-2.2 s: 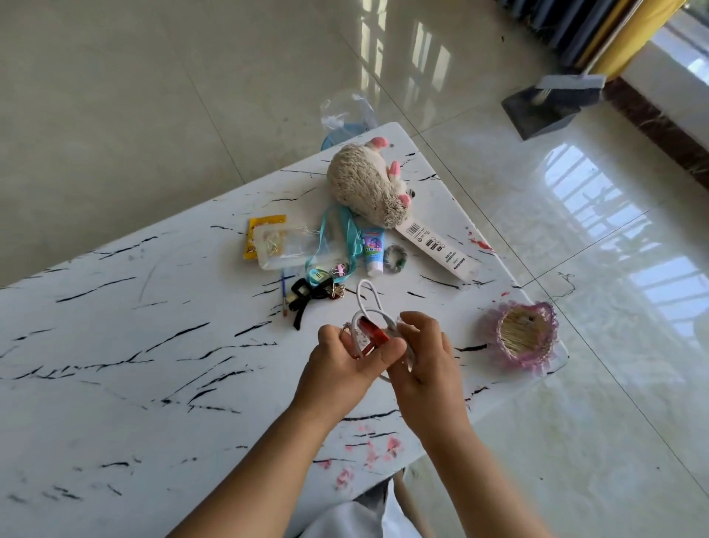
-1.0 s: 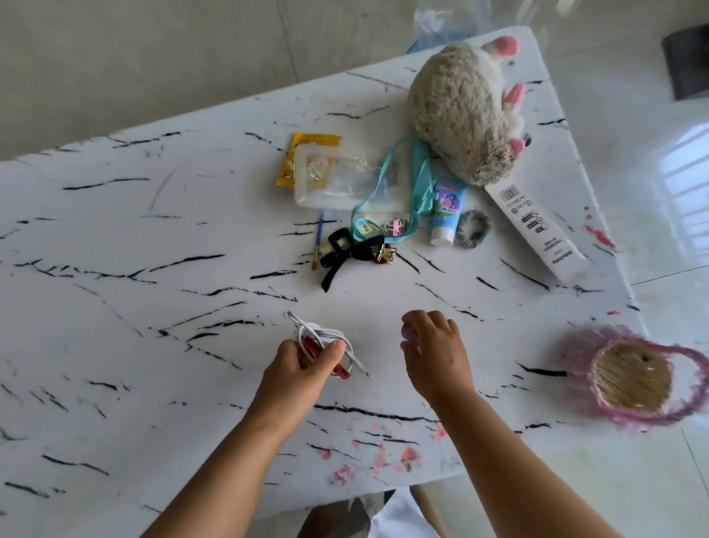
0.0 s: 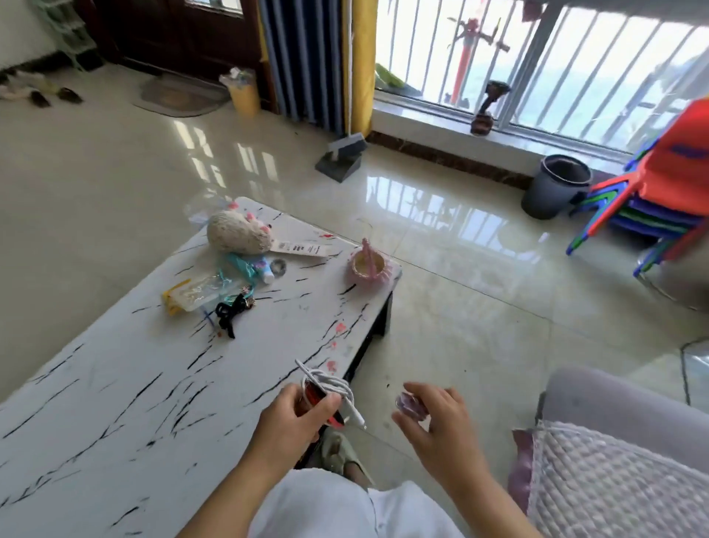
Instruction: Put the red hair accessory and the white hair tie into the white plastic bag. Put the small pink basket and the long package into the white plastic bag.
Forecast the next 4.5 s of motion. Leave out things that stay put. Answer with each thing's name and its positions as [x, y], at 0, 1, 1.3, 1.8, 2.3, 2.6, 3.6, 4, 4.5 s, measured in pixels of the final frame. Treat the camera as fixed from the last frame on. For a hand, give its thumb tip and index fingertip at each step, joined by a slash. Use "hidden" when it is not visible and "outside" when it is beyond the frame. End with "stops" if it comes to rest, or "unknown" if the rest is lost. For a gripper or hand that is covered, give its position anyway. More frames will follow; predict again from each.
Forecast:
red item bundled with white cord: [327, 397] outside hidden hidden hidden hidden hidden hidden hidden
left hand: [337, 396]/[322, 404] outside unknown
right hand: [395, 412]/[400, 390] outside unknown

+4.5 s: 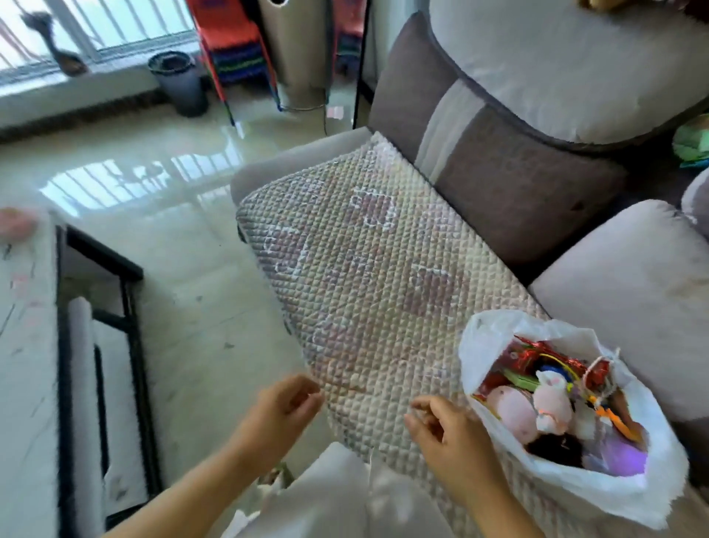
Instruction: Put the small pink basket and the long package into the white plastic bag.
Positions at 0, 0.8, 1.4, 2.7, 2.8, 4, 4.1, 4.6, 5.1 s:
small pink lace basket: [13, 225] [13, 225] [13, 225] outside outside outside outside [53, 178] [179, 266]
long flat pen package: hidden outside outside outside outside outside outside outside [124, 256]
left hand: [321, 399]/[323, 404] outside outside outside outside outside outside outside [144, 256]/[158, 233]
right hand: [405, 409]/[407, 397] [8, 378]/[22, 367] outside outside outside outside outside [50, 166]/[51, 168] [200, 260]/[197, 272]

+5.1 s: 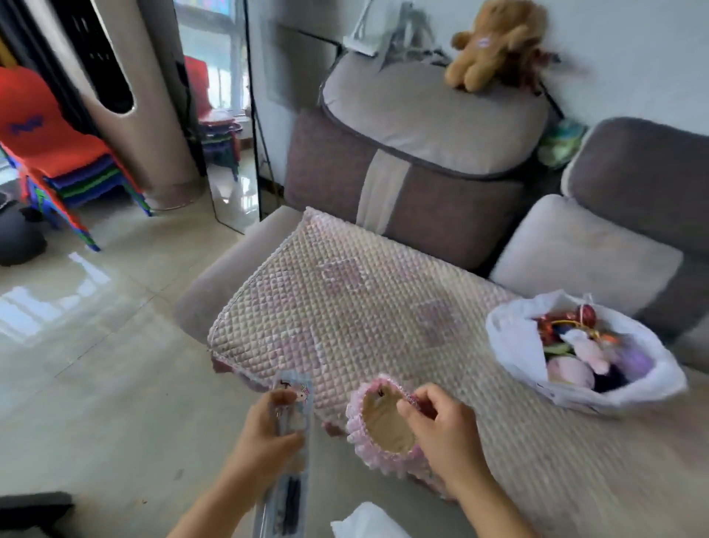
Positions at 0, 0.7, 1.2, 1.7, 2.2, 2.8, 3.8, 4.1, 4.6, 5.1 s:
small pink lace basket: [387, 424] [690, 403] outside [680, 299] [694, 292] [694, 292] [694, 292] [692, 285] [699, 289] [684, 282]
long flat pen package: [287, 457] [565, 381] [636, 318] [655, 296] [655, 301] [661, 294] [696, 281] stops
white plastic bag: [585, 353] [585, 353] [585, 353] [585, 353] [585, 353] [610, 341] [620, 334] [623, 331] [626, 329] [629, 328]
left hand: [292, 444]/[297, 407] [532, 366]/[514, 344] [599, 332]/[590, 320] [608, 305]/[594, 295] [607, 311]/[602, 310] [610, 312]/[607, 309] [631, 316]/[613, 303] [621, 298]/[604, 300] [613, 317]/[627, 309] [603, 302]/[587, 299]
right hand: [399, 404]/[411, 417] [655, 402]/[666, 414] [696, 344]/[693, 342] [657, 322]/[656, 327] [664, 323]/[661, 328] [673, 320]/[673, 323] [668, 320]/[670, 323] stops

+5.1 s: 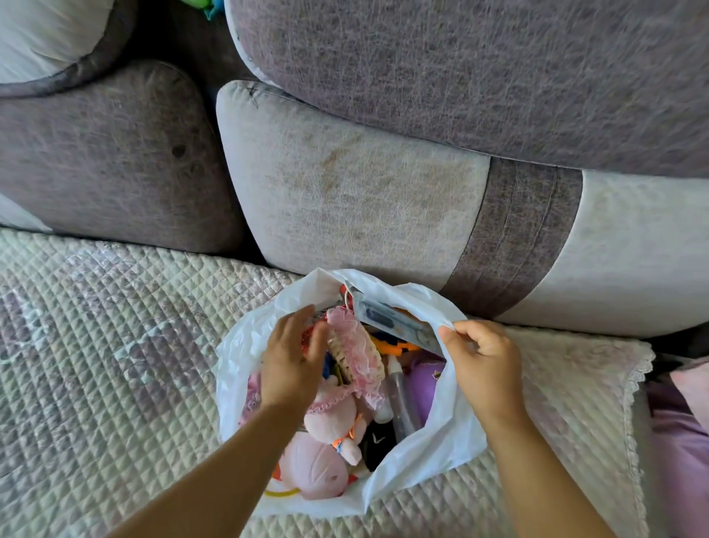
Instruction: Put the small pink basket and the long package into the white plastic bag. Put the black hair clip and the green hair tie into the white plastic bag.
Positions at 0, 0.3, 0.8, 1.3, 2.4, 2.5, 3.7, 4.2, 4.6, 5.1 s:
small pink lace basket: [352, 353] [374, 340] [338, 338] [333, 330] stops
white plastic bag: [350, 390] [351, 389] [350, 387] [350, 384] [343, 364] stops
left hand: [326, 323]/[319, 308] [396, 358]/[405, 318] [331, 314]/[320, 301] [346, 322]/[319, 294] unknown
right hand: [443, 326]/[443, 332] [448, 324]/[448, 330] [450, 325]/[450, 330] [433, 336]/[442, 316] unknown

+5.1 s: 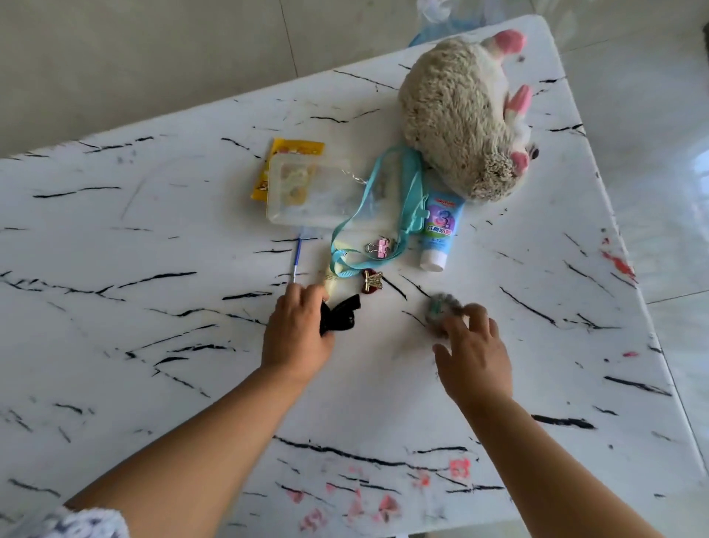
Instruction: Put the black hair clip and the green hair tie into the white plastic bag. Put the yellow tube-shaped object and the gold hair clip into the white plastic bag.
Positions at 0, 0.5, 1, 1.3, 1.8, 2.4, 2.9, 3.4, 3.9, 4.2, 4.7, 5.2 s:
black bow hair clip: [336, 315] [333, 369] outside outside hidden hidden hidden outside outside outside outside hidden
gray-green hair tie: [443, 312] [454, 378] outside hidden hidden hidden hidden outside hidden hidden hidden hidden
left hand: [323, 329]/[321, 302] [320, 391]/[317, 351] outside outside unknown
right hand: [441, 339]/[443, 313] [448, 393]/[452, 399] outside unknown

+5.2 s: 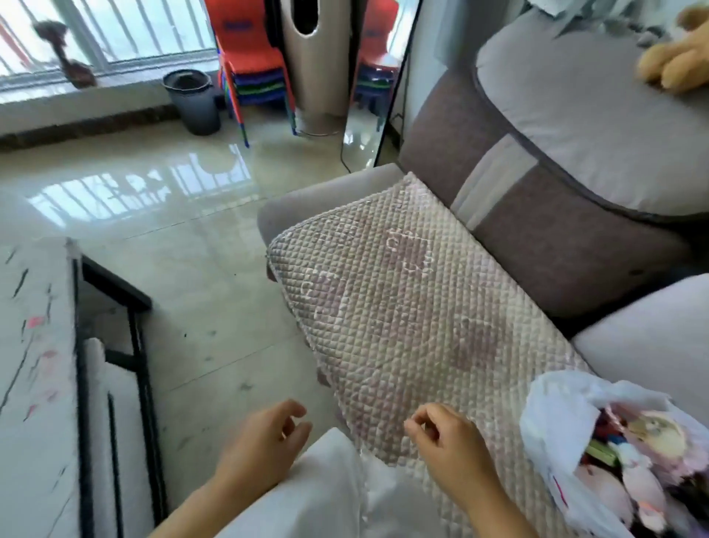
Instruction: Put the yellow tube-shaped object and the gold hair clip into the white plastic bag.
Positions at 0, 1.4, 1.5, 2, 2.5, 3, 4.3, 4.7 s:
small pale yellow tube: outside outside outside outside outside outside [66, 322] [196, 391]
gold hair clip: outside outside outside outside outside outside [206, 283] [312, 420]
left hand: [310, 418]/[310, 410] outside outside outside outside outside [72, 329]/[70, 326] [192, 400]/[202, 385]
right hand: [408, 418]/[416, 431] outside outside outside outside outside [192, 284]/[205, 284] [292, 407]/[310, 414]

